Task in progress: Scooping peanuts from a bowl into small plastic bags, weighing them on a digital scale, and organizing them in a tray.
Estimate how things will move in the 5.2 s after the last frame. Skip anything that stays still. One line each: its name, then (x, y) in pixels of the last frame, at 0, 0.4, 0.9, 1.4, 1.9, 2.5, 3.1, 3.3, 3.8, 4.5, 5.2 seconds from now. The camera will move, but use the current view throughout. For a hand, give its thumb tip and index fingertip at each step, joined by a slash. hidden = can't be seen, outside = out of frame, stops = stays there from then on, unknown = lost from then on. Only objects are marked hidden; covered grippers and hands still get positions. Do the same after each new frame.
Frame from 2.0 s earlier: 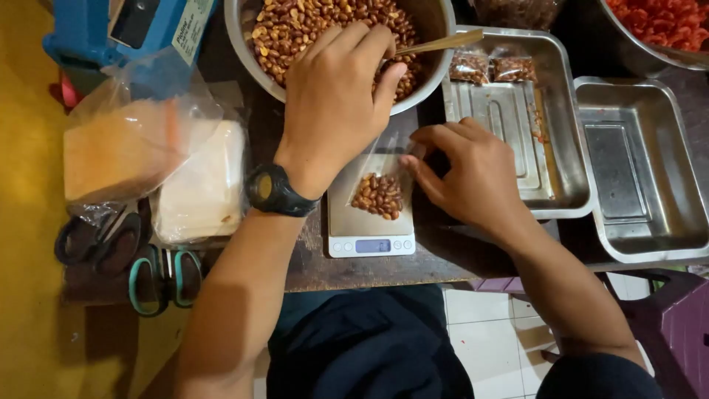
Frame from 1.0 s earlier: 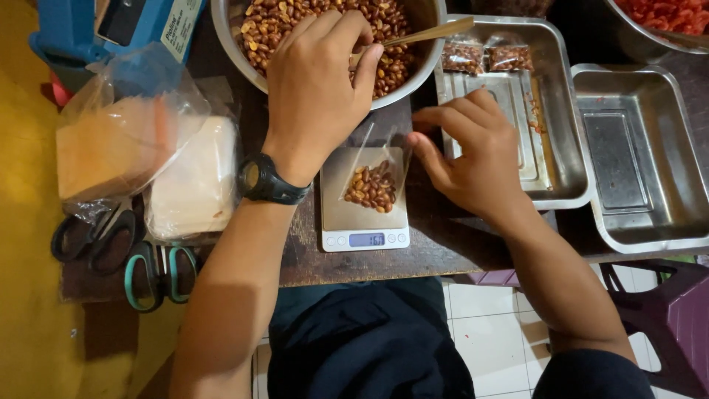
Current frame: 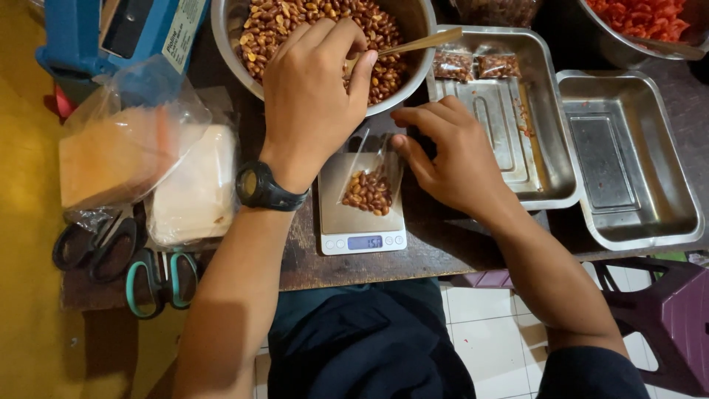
small clear bag of peanuts: (369, 185) (369, 185) (369, 185) (368, 173) (439, 94) (445, 86) (464, 105) (521, 115) (510, 82) (495, 84) (475, 120)
left hand: (368, 52)/(356, 57) (368, 52)/(355, 56) (368, 53)/(355, 57) (368, 50)/(357, 55) (441, 85)/(431, 52) (455, 99)/(444, 76) (455, 100)/(453, 83) (436, 75)/(432, 63) (434, 72)/(431, 69) (432, 69)/(438, 52) (464, 94)/(462, 69)
right hand: (395, 137)/(394, 119) (397, 132)/(400, 114) (398, 132)/(399, 115) (394, 149)/(385, 137) (474, 69)/(487, 50) (446, 100)/(456, 88) (471, 116)/(474, 112) (532, 119)/(535, 134) (501, 83)/(498, 77) (501, 98)/(499, 87) (502, 114)/(508, 122)

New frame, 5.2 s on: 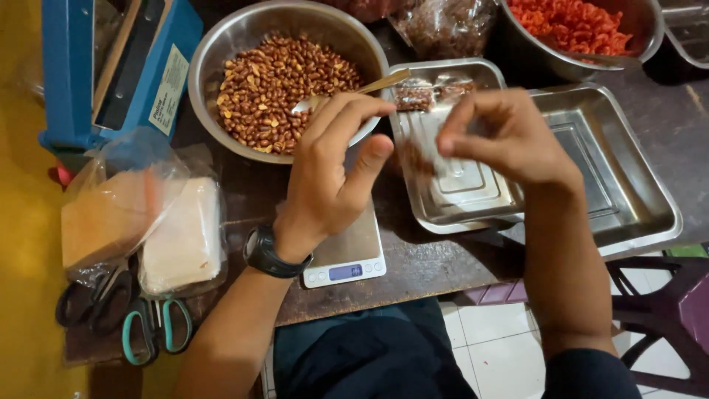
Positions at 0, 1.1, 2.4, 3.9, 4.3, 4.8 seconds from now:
small clear bag of peanuts: (423, 153) (421, 113) (403, 134) (409, 147) (422, 145) (418, 144)
left hand: (383, 142)/(396, 114) (419, 125)/(413, 115) (393, 122)/(376, 98) (425, 158)/(420, 139) (418, 151)/(415, 140) (420, 149)/(420, 136)
right hand: (444, 145)/(450, 152) (426, 124)/(430, 116) (411, 135)/(424, 125) (419, 147)/(422, 127) (416, 153)/(418, 140) (421, 152)/(422, 140)

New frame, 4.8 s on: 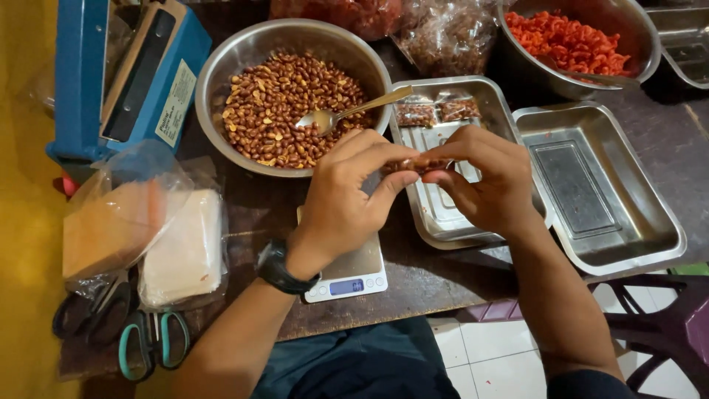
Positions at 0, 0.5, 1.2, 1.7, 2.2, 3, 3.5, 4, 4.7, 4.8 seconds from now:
small clear bag of peanuts: (417, 165) (418, 167) (422, 141) (417, 140) (416, 131) (421, 135) stops
left hand: (418, 171)/(418, 158) (424, 177)/(424, 161) (413, 208)/(413, 192) (415, 215)/(407, 205) (413, 213)/(408, 203) (414, 204)/(413, 195) (353, 174)/(351, 182) (156, 289)/(171, 275) (91, 305)/(71, 292) (81, 302)/(52, 288)
right hand: (419, 173)/(421, 160) (427, 171)/(432, 163) (433, 135)/(448, 117) (426, 159)/(429, 148) (429, 171)/(422, 145) (435, 160)/(430, 133) (418, 148)/(416, 138) (288, 262)/(285, 258) (156, 210)/(141, 216) (130, 216)/(120, 226)

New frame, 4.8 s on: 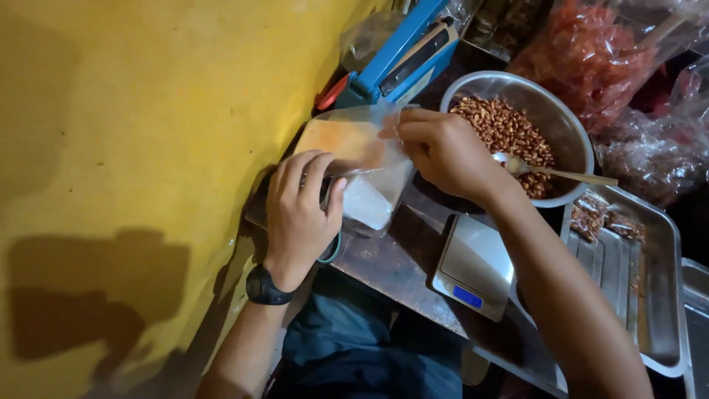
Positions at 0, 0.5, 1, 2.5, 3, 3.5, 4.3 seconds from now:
small clear plastic bag: hidden (380, 137) (472, 166) (554, 132) (536, 127) (549, 142) (544, 131)
metal spoon: (551, 171) (551, 171) hidden (547, 163) (590, 172) (591, 159) (602, 130)
left hand: (342, 175)/(334, 155) (342, 179)/(333, 162) (435, 179)/(429, 153) (529, 129)/(540, 124) (505, 116)/(524, 118) (515, 130)/(535, 132) (528, 151)/(544, 105)
right hand: (402, 143)/(392, 145) (391, 146)/(386, 150) (517, 158)/(518, 157) (556, 168)/(555, 162) (613, 173)/(598, 176) (617, 164)/(599, 161) (626, 129)/(606, 134)

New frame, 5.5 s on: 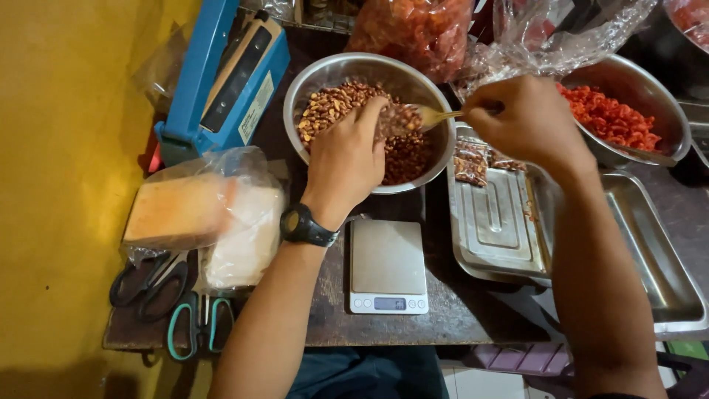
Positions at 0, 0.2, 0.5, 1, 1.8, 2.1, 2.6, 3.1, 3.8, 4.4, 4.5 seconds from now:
small clear plastic bag: (397, 120) (393, 130) (364, 111) (373, 118) (407, 237) (391, 248) (394, 248) stops
metal spoon: (450, 114) (430, 121) (461, 73) (416, 155) (422, 147) (422, 147) (418, 151) (416, 151) (448, 148) (480, 189) (476, 189)
left hand: (381, 143)/(383, 97) (383, 151)/(394, 108) (375, 117)/(365, 89) (376, 111)/(374, 95) (386, 104)/(397, 95) (406, 121)/(397, 108) (395, 130)/(371, 126) (378, 113)/(367, 126) (385, 106)/(380, 113) (404, 194)/(389, 205) (394, 206)/(393, 217)
right hand: (469, 112)/(461, 118) (440, 116)/(432, 116) (487, 69)/(484, 78) (420, 154)/(420, 149) (428, 208)/(424, 208) (414, 222)/(420, 216) (422, 139)/(429, 123) (429, 142)/(425, 144) (459, 138)/(455, 142) (491, 181)/(487, 181) (479, 185)/(486, 184)

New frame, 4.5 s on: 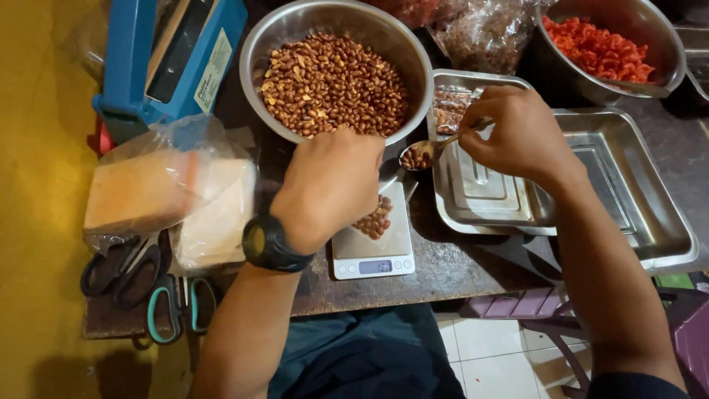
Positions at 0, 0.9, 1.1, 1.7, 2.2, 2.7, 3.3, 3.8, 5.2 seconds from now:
metal spoon: (451, 140) (430, 170) (437, 177) (453, 173) (448, 168) (440, 172) (457, 153) (456, 139) (435, 94)
left hand: (366, 167)/(367, 178) (353, 183)/(375, 188) (353, 184)/(369, 196) (364, 188)/(380, 196) (358, 193)/(377, 194) (359, 175)/(378, 192) (388, 154)/(387, 160) (388, 161)/(373, 172) (376, 145)/(365, 139)
right hand: (459, 137)/(466, 135) (441, 156)/(451, 162) (453, 159)/(470, 176) (466, 156)/(479, 158) (462, 149)/(468, 151) (448, 163)/(452, 163) (474, 145)/(477, 144) (467, 137)/(471, 130) (444, 89)/(453, 88)

